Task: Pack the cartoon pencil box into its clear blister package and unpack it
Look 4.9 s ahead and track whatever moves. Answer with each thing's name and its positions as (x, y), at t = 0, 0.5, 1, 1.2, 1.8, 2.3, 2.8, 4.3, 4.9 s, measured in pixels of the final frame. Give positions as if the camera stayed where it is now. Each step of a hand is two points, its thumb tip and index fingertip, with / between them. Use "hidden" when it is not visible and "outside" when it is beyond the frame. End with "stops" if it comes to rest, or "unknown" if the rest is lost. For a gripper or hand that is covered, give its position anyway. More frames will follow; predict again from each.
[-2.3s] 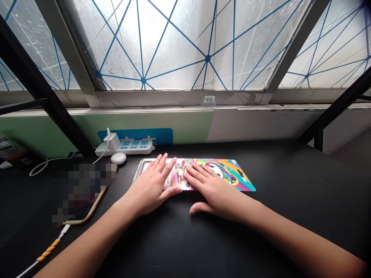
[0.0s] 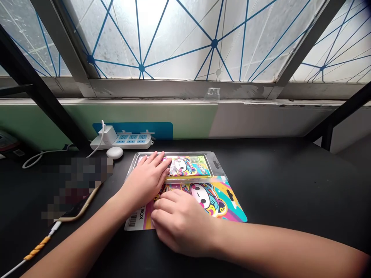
colorful cartoon backing card: (187, 201) (176, 183) stops
cartoon pencil box: (174, 167) (174, 167) (173, 167) (173, 166) (189, 217) (190, 215) (194, 218) (191, 208) (189, 206)
left hand: (167, 170)/(171, 160) (164, 167)/(165, 159) (162, 165)/(159, 151) (159, 167)/(159, 152) (153, 237)/(159, 217) (149, 233)/(141, 189) (152, 238)/(144, 191) (152, 226)/(153, 200) (148, 226)/(153, 204)
right hand: (155, 221)/(156, 220) (190, 171)/(193, 159) (189, 174)/(194, 158) (193, 168)/(196, 159) (222, 234)/(216, 210) (227, 216)/(218, 196) (236, 201)/(224, 190) (228, 205)/(222, 186) (187, 196)/(184, 192)

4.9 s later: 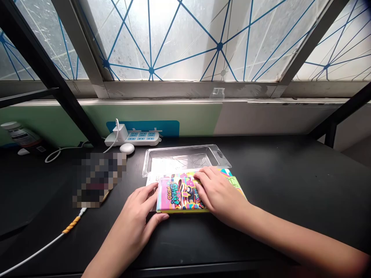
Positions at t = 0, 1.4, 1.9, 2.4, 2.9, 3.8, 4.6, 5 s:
colorful cartoon backing card: (183, 172) (183, 172) (183, 172) (183, 172) (183, 172) (201, 195) (245, 175) (244, 175)
cartoon pencil box: (198, 194) (204, 198) (204, 194) (187, 156) (189, 155) (182, 165) stops
clear plastic blister tray: (187, 160) (187, 160) (187, 160) (187, 160) (187, 160) (182, 155) (178, 164) (179, 166)
left hand: (163, 210)/(166, 192) (151, 205)/(161, 188) (159, 209)/(157, 183) (161, 159)/(155, 149) (183, 164)/(179, 152) (181, 164)/(177, 152) (181, 168)/(175, 164) (181, 168)/(181, 156)
right hand: (196, 185)/(193, 183) (242, 216)/(228, 179) (238, 208)/(231, 174) (213, 162)/(209, 144) (214, 170)/(208, 165) (200, 191)/(200, 178) (230, 158)/(241, 164) (221, 162)/(225, 167)

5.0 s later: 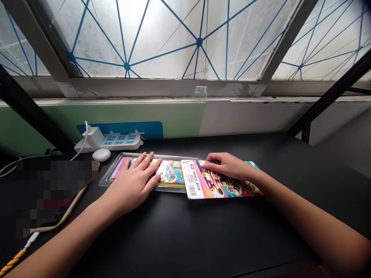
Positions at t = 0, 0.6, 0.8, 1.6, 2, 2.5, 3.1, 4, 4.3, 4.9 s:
colorful cartoon backing card: (225, 179) (235, 177) (227, 178) (230, 181) (196, 182) (187, 183) (186, 182) (174, 197) (176, 204) (176, 165)
cartoon pencil box: (158, 172) (158, 172) (158, 172) (158, 172) hidden hidden hidden (169, 179) (174, 184) (176, 177)
clear plastic blister tray: (155, 173) (156, 176) (156, 177) (175, 183) (134, 186) hidden hidden (170, 181) (175, 187) (176, 178)
left hand: (159, 175)/(161, 160) (160, 178)/(162, 163) (163, 179)/(163, 164) (126, 153)/(143, 147) (116, 151)/(141, 146) (142, 169)/(143, 154) (141, 158)/(140, 155) (155, 181)/(154, 175) (159, 204)/(162, 171) (165, 190)/(168, 164)
right hand: (203, 166)/(208, 169) (213, 164)/(219, 166) (207, 165)/(214, 166) (214, 181)/(205, 159) (165, 183)/(171, 164) (194, 163)/(197, 163) (192, 168)/(199, 165) (192, 187)/(193, 189) (186, 202)/(173, 186) (192, 177)/(193, 156)

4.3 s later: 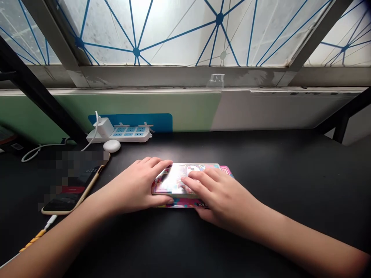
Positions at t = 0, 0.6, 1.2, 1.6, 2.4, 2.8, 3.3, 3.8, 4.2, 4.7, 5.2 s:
colorful cartoon backing card: (188, 202) (189, 160) (190, 165) (189, 173) (196, 170) (202, 169) (224, 170) (240, 169) (265, 170) (205, 207) (184, 189)
cartoon pencil box: (185, 180) (187, 172) (187, 176) hidden hidden hidden hidden (173, 158) stops
clear plastic blister tray: (187, 183) (189, 174) (188, 179) hidden hidden hidden (138, 166) (168, 171) (162, 164) (171, 158) (176, 157)
left hand: (169, 199)/(172, 165) (176, 185)/(180, 159) (165, 176)/(162, 172) (175, 195)/(176, 162) (170, 189)/(169, 153) (172, 191)/(170, 152) (182, 198)/(183, 160) (176, 187)/(176, 159) (156, 173)/(159, 155) (161, 157)/(165, 144) (164, 168)/(164, 151)
right hand: (198, 200)/(185, 181) (205, 174)/(207, 151) (208, 177)/(206, 174) (196, 190)/(187, 173) (213, 192)/(206, 175) (196, 205)/(187, 170) (188, 207)/(181, 167) (207, 188)/(198, 168) (233, 171)/(219, 171) (191, 253)/(169, 227) (144, 230)/(144, 193)

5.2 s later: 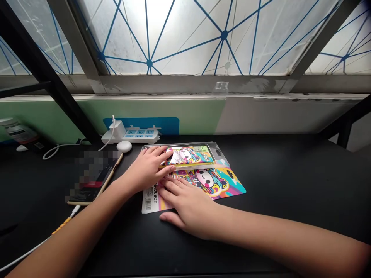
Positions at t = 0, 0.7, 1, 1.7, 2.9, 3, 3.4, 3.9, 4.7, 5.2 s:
colorful cartoon backing card: (192, 186) (192, 187) (188, 174) stops
cartoon pencil box: (181, 156) (181, 156) (181, 156) (183, 158) (197, 200) (197, 207) (193, 195) (199, 195) (198, 198) (194, 197)
left hand: (173, 167)/(173, 152) (176, 165)/(177, 153) (175, 163)/(177, 152) (176, 163)/(175, 150) (153, 207)/(174, 203) (153, 216)/(171, 205) (153, 210)/(157, 178) (155, 214)/(147, 165) (156, 195)/(158, 184) (159, 215)/(155, 170)
right hand: (158, 221)/(156, 190) (160, 207)/(158, 195) (168, 192)/(167, 192) (201, 164)/(201, 149) (234, 201)/(225, 196) (230, 207)/(220, 202) (226, 215)/(219, 183) (241, 173)/(226, 173) (227, 187)/(220, 178) (205, 189)/(202, 179)

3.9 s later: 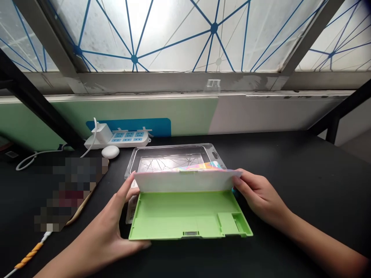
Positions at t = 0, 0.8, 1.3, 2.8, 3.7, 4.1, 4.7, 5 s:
colorful cartoon backing card: (188, 168) (188, 168) (188, 168) (188, 168) (188, 168) (188, 168) (188, 168) (180, 193)
cartoon pencil box: (189, 210) (189, 209) (185, 209) (185, 216) (185, 193) (173, 159) stops
left hand: (142, 229)/(133, 175) (143, 209)/(146, 194) (148, 230)/(141, 180) (136, 228)/(139, 186) (145, 204)/(142, 170) (152, 168)/(149, 149) (158, 176)/(159, 156) (154, 172)/(158, 157)
right hand: (235, 179)/(220, 178) (221, 194)/(214, 184) (197, 198)/(194, 186) (234, 245)/(222, 178) (231, 203)/(228, 173) (203, 166)/(203, 150) (204, 201)/(195, 193) (200, 228)/(181, 186)

